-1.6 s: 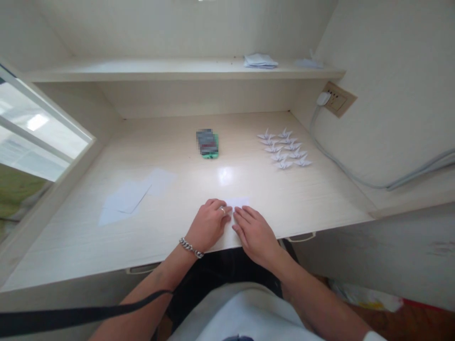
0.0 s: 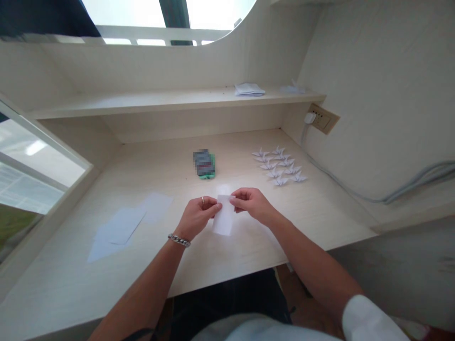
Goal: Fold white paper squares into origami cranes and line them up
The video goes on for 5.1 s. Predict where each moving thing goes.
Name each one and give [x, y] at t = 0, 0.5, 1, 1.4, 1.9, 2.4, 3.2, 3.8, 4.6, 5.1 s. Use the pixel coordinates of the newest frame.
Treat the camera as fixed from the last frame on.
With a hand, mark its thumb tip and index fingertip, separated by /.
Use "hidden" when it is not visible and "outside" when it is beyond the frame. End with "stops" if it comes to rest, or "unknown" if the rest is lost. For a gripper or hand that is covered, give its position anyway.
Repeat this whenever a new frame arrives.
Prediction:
folded white origami paper: [224, 215] [211, 210] [210, 211] [213, 214] [211, 212] [210, 211] [209, 213] [211, 207] [211, 208] [209, 212]
left hand: [223, 205]/[221, 207] [215, 200]/[216, 198] [212, 199]/[214, 199] [216, 203]/[218, 203] [213, 203]/[215, 197] [212, 202]/[215, 199] [215, 204]/[215, 199] [212, 200]/[212, 200] [212, 202]/[213, 202] [213, 203]/[212, 207]
right hand: [230, 198]/[230, 200] [218, 198]/[220, 200] [221, 199]/[217, 195] [219, 200]/[217, 201] [218, 203]/[217, 200] [218, 205]/[218, 201] [214, 206]/[214, 205] [217, 203]/[215, 199] [217, 208]/[216, 202] [214, 205]/[216, 208]

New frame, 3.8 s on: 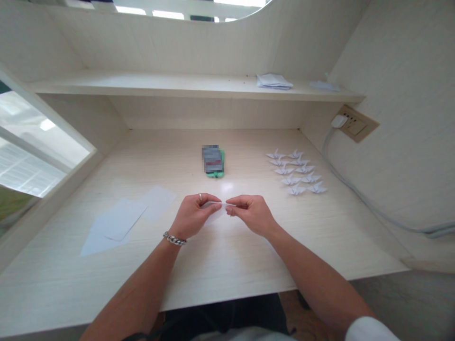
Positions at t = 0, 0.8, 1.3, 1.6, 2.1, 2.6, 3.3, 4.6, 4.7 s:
folded white origami paper: [218, 212] [218, 213] [216, 217] [215, 218] [219, 219] [207, 209] [215, 214] [220, 227] [224, 225]
left hand: [221, 204]/[220, 204] [221, 207]/[221, 206] [221, 207]/[220, 210] [222, 208]/[219, 213] [223, 207]/[222, 214] [211, 200]/[208, 205] [217, 202]/[216, 207] [223, 215]/[224, 220] [219, 214]/[220, 220]
right hand: [226, 209]/[224, 204] [225, 214]/[225, 206] [222, 211]/[224, 214] [222, 212]/[225, 216] [224, 211]/[226, 214] [235, 205]/[237, 208] [232, 205]/[234, 212] [232, 213]/[233, 216] [234, 210]/[236, 213]

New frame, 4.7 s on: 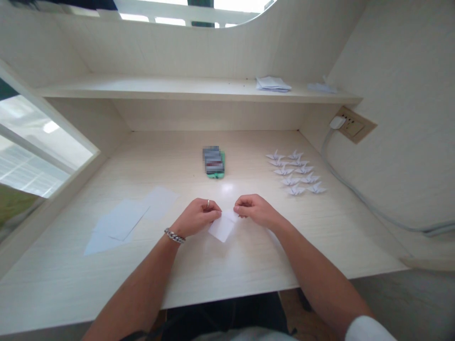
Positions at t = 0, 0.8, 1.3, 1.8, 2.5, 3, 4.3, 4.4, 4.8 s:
folded white origami paper: [224, 224] [228, 248] [225, 238] [225, 225] [229, 204] [227, 217] [223, 216] [223, 217] [224, 212]
left hand: [220, 213]/[220, 219] [227, 218]/[225, 217] [224, 227]/[225, 224] [224, 226]/[223, 222] [225, 207]/[224, 208] [225, 212]/[228, 209] [225, 206]/[221, 200] [225, 206]/[221, 200] [225, 204]/[224, 204]
right hand: [234, 210]/[236, 213] [236, 203]/[234, 204] [232, 225]/[228, 221] [233, 226]/[229, 221] [231, 204]/[229, 204] [229, 206]/[227, 207] [225, 210]/[225, 208] [225, 210]/[225, 208] [226, 206]/[226, 204]

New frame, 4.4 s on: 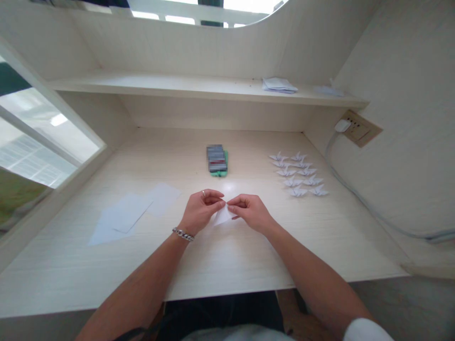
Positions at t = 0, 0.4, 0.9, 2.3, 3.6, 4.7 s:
folded white origami paper: [225, 214] [225, 209] [223, 206] [223, 207] [223, 206] [227, 203]
right hand: [226, 208]/[226, 206] [228, 204]/[228, 202] [228, 205]/[227, 204] [226, 205]/[228, 211] [228, 205]/[232, 210] [235, 197]/[236, 201]

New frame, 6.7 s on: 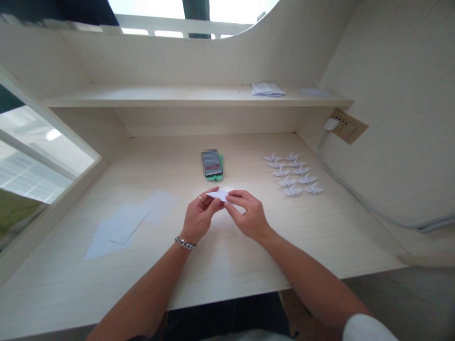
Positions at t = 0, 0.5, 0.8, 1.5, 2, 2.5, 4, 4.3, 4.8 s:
folded white origami paper: [221, 195] [220, 195] [220, 195] [225, 203] [228, 199] [231, 205] [223, 204] stops
left hand: [221, 200]/[219, 188] [222, 202]/[218, 187] [223, 204]/[218, 189] [222, 205]/[221, 200] [225, 208]/[224, 193] [223, 203]/[224, 202] [223, 204]/[221, 198] [224, 205]/[220, 194] [226, 203]/[225, 206]
right hand: [228, 204]/[223, 198] [230, 201]/[223, 198] [231, 200]/[224, 198] [230, 204]/[222, 197] [232, 199]/[231, 188] [230, 205]/[229, 194] [224, 204]/[224, 196] [226, 200]/[225, 199] [230, 196]/[229, 194]

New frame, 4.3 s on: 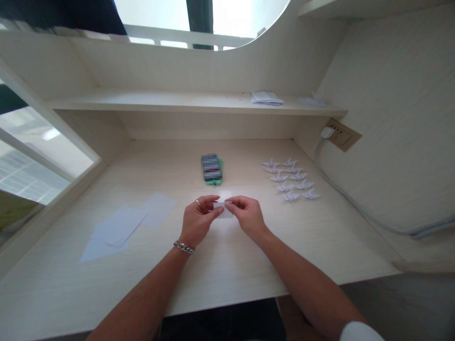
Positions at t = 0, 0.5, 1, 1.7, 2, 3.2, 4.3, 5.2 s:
folded white origami paper: [224, 208] [226, 207] [225, 208] [228, 207] [224, 201] [223, 199] [224, 201] [223, 209]
left hand: [224, 208]/[219, 198] [226, 207]/[224, 210] [226, 210]/[223, 212] [227, 212]/[223, 219] [224, 207]/[220, 215] [226, 207]/[222, 216] [225, 206]/[222, 216] [221, 205]/[217, 203]
right hand: [226, 204]/[224, 202] [229, 200]/[228, 198] [226, 205]/[228, 205] [228, 202]/[230, 202] [221, 206]/[224, 208] [225, 202]/[230, 210] [231, 196]/[232, 201] [224, 204]/[226, 211]

